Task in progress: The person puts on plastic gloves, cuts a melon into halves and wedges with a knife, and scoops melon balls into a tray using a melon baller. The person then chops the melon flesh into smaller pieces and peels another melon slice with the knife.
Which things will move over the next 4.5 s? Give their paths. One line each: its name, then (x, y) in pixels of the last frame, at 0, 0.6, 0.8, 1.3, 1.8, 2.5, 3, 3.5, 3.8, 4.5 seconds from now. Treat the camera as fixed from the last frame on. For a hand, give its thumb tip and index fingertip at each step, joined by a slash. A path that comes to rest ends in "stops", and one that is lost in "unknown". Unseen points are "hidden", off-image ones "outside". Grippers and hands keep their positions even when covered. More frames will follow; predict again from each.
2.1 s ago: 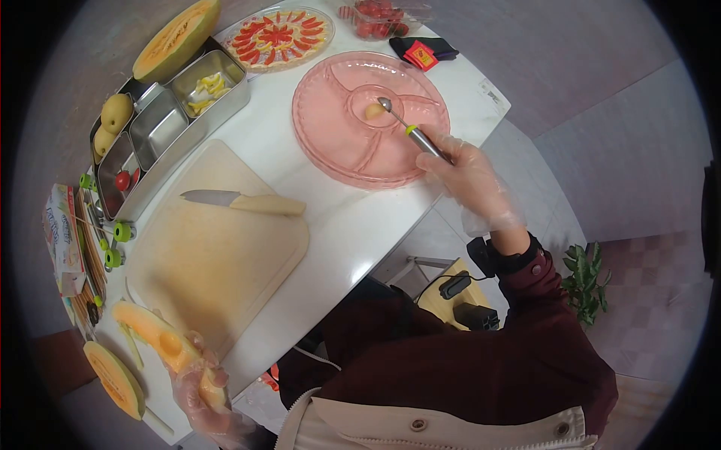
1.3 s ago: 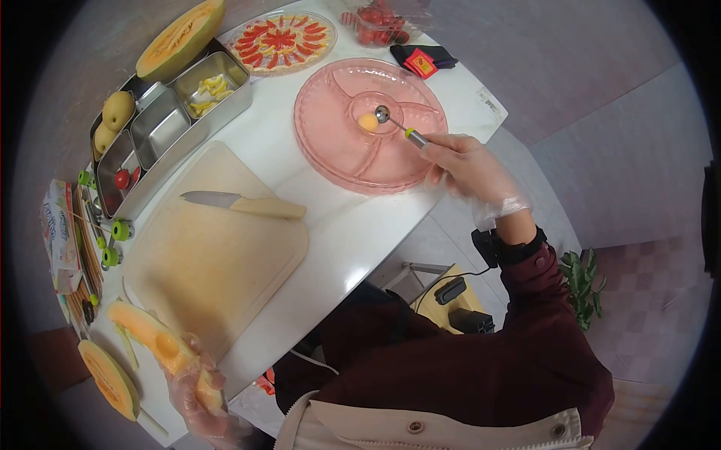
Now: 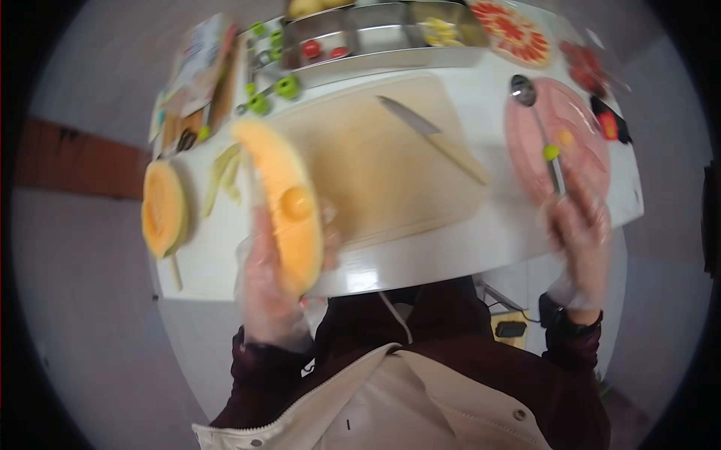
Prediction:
peeled melon wedge: (290, 206) (306, 238) (311, 241) (318, 239) (317, 235) (315, 236) (308, 240) (307, 244) (303, 238) (294, 234)
steel melon baller with green trim: (551, 153) (406, 202) (419, 205) (418, 216) (400, 218) (375, 210) (363, 210) (372, 213) (365, 207) (377, 199)
left hand: (250, 211)/(304, 196) (256, 232)/(300, 203) (275, 258)/(310, 203) (294, 305)/(314, 206) (304, 303)/(304, 205) (295, 293)/(299, 212) (293, 287)/(304, 204) (300, 301)/(298, 215) (292, 298)/(292, 213) (289, 308)/(285, 200)
right hand: (552, 203)/(551, 162) (469, 217)/(426, 193) (487, 220)/(434, 201) (492, 229)/(437, 218) (485, 237)/(419, 218) (469, 209)/(383, 188) (466, 200)/(376, 206) (451, 204)/(374, 198) (442, 202)/(375, 189) (436, 206)/(418, 167)

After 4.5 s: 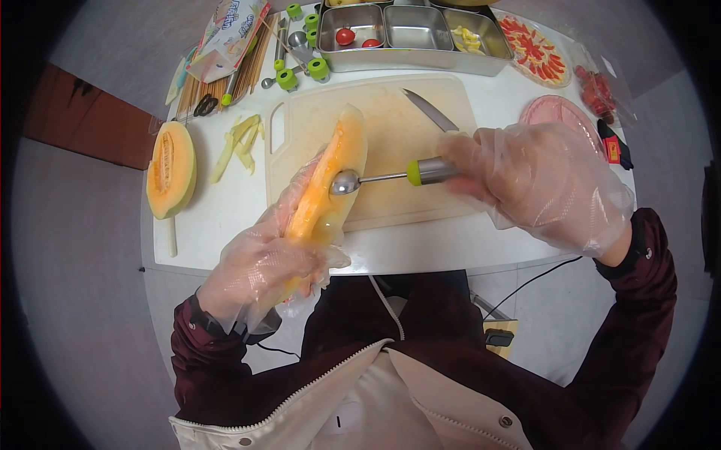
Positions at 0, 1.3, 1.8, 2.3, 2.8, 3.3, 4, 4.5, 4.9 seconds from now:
peeled melon wedge: (324, 199) (308, 178) (318, 183) (314, 175) (342, 172) (347, 171) (349, 176) (340, 172) (332, 174)
steel melon baller with green trim: (415, 173) (410, 159) (412, 181) (408, 164) (381, 159) (375, 158) (375, 161) (366, 156) (356, 161)
left hand: (312, 271)/(315, 167) (301, 245)/(278, 143) (313, 248)/(300, 141) (312, 244)/(302, 142) (345, 248)/(329, 136) (356, 234)/(330, 137) (367, 236)/(336, 130) (347, 236)/(326, 131) (336, 239)/(322, 141)
right hand: (467, 188)/(457, 149) (470, 175)/(475, 146) (451, 206)/(466, 189) (443, 191)/(454, 170) (408, 170)/(427, 165) (389, 163)/(431, 157) (389, 170)/(419, 185) (373, 174)/(393, 189) (363, 182)/(379, 195)

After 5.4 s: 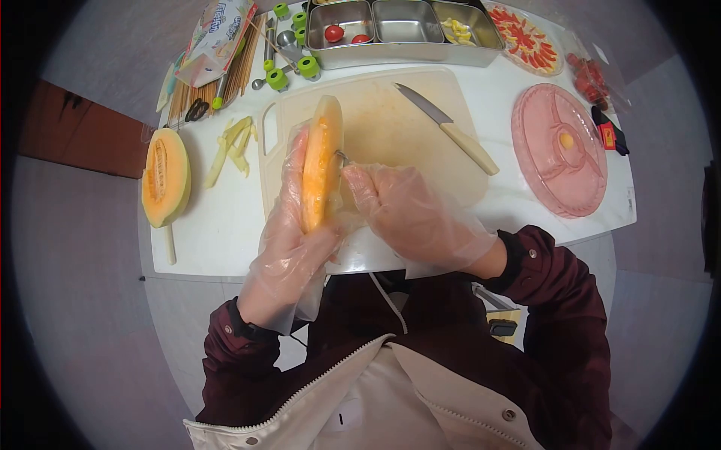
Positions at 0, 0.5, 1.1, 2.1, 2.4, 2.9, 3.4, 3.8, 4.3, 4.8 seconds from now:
peeled melon wedge: (320, 172) (298, 170) (294, 174) (287, 182) (305, 191) (297, 200) (271, 204) (276, 201) (291, 201) (297, 187)
steel melon baller with green trim: (344, 160) (377, 180) (362, 190) (338, 206) (349, 215) (495, 174) (596, 176) (596, 183) (606, 175) (413, 219)
melon ball: hidden hidden hidden (299, 162) (306, 157) (470, 117) (587, 141) (570, 157) stops
left hand: (329, 230)/(297, 133) (311, 231)/(286, 135) (317, 209)/(271, 133) (313, 221)/(261, 151) (319, 218)/(288, 162) (293, 218)/(307, 187) (268, 231)/(283, 192) (279, 222)/(286, 187) (251, 186)/(301, 168) (252, 161)/(308, 145)
right hand: (350, 178)/(358, 191) (377, 194)/(388, 190) (360, 216)/(362, 194) (339, 243)/(341, 232) (353, 215)/(366, 257) (501, 172)/(486, 197) (592, 182)/(584, 188) (594, 192)/(596, 177) (596, 183)/(602, 165) (431, 233)/(403, 187)

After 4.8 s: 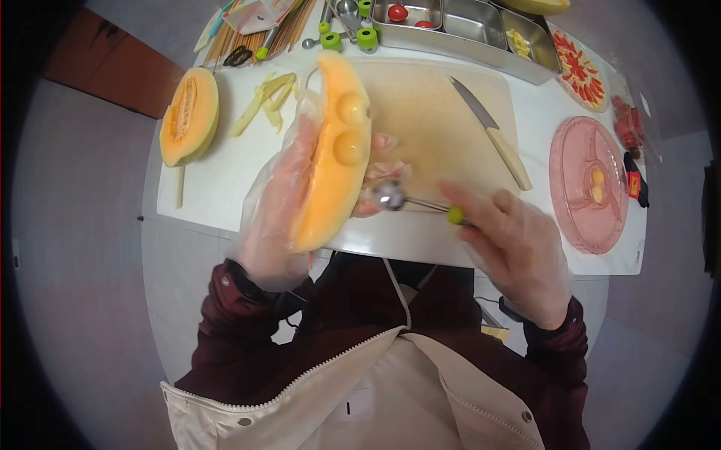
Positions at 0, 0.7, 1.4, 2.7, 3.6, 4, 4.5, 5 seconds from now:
peeled melon wedge: (340, 152) (364, 167) (359, 159) (341, 122) (314, 117) (300, 103) (270, 104) (295, 106)
steel melon baller with green trim: (455, 214) (418, 219) (394, 200) (410, 183) (383, 210) (364, 216) (356, 220) (389, 218)
melon ball: hidden hidden hidden hidden hidden hidden (298, 161) (328, 151)
left hand: (300, 113)/(360, 113) (329, 120)/(385, 135) (312, 113)/(369, 127) (294, 87)/(358, 100) (251, 104)/(314, 66) (221, 113)/(288, 47) (206, 117)/(235, 52) (255, 81)/(297, 57)
right hand: (468, 233)/(455, 178) (471, 234)/(419, 198) (461, 209)/(395, 177) (419, 203)/(429, 190) (383, 224)/(387, 227) (368, 228)/(362, 243) (367, 220)/(354, 266) (399, 210)/(388, 275)

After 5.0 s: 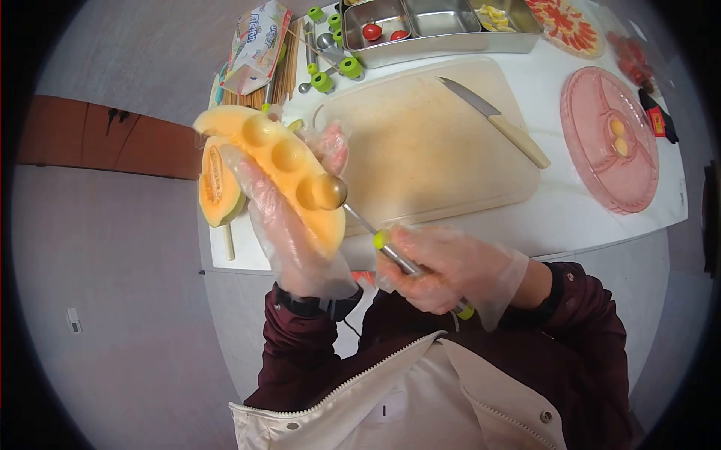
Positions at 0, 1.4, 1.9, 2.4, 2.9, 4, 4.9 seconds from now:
peeled melon wedge: (284, 166) (302, 188) (302, 190) (320, 180) (310, 185) (403, 196) (414, 200)
steel melon baller with green trim: (382, 240) (619, 166) (611, 168) (640, 158) (642, 152) (542, 130) (531, 114)
melon ball: (328, 191) (583, 146) (578, 140) (621, 128) (609, 129) stops
left hand: (241, 161)/(274, 122) (259, 182)/(291, 167) (275, 202)/(301, 160) (292, 196)/(311, 153) (281, 197)/(300, 151) (227, 226)/(377, 158) (410, 207)/(440, 171)
right hand: (389, 230)/(393, 289) (626, 174)/(630, 168) (618, 166)/(611, 188) (646, 165)/(643, 174) (645, 162)/(650, 158) (497, 166)/(496, 133) (510, 143)/(500, 91)

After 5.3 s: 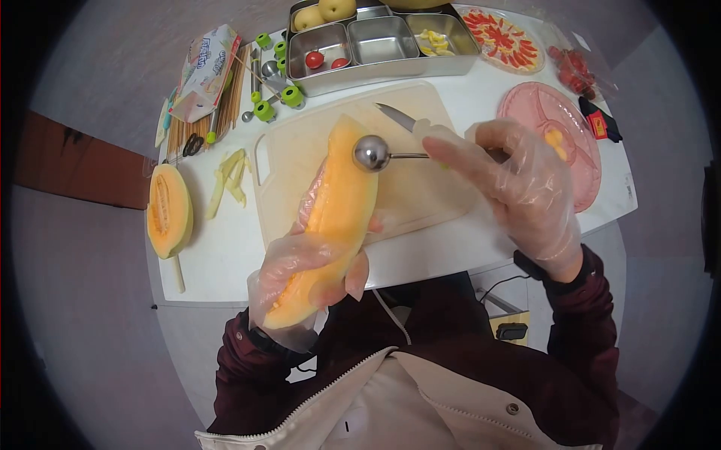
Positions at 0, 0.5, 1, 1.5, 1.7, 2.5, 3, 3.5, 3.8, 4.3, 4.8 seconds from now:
peeled melon wedge: (338, 223) (345, 236) (338, 240) (341, 243) (337, 243) (338, 239) (335, 241) (333, 242) (333, 241) (327, 240) (322, 236)
steel melon baller with green trim: (431, 155) (441, 162) (435, 161) (440, 157) (437, 160) (416, 179) (403, 195) (395, 202) (397, 204) (381, 212) (369, 215)
left hand: (320, 234)/(347, 182) (336, 265)/(351, 180) (337, 280)/(336, 177) (355, 274)/(338, 169) (343, 265)/(333, 163) (353, 258)/(324, 160) (352, 254)/(316, 160) (350, 256)/(313, 162) (355, 255)/(320, 161) (346, 250)/(311, 161) (341, 244)/(306, 156)
right hand: (483, 173)/(440, 136) (498, 178)/(448, 146) (482, 165)/(421, 134) (481, 160)/(434, 124) (476, 163)/(429, 130) (425, 200)/(405, 160) (415, 209)/(389, 183) (396, 221)/(376, 212) (398, 212)/(391, 217) (383, 211)/(375, 241) (378, 203)/(375, 250)

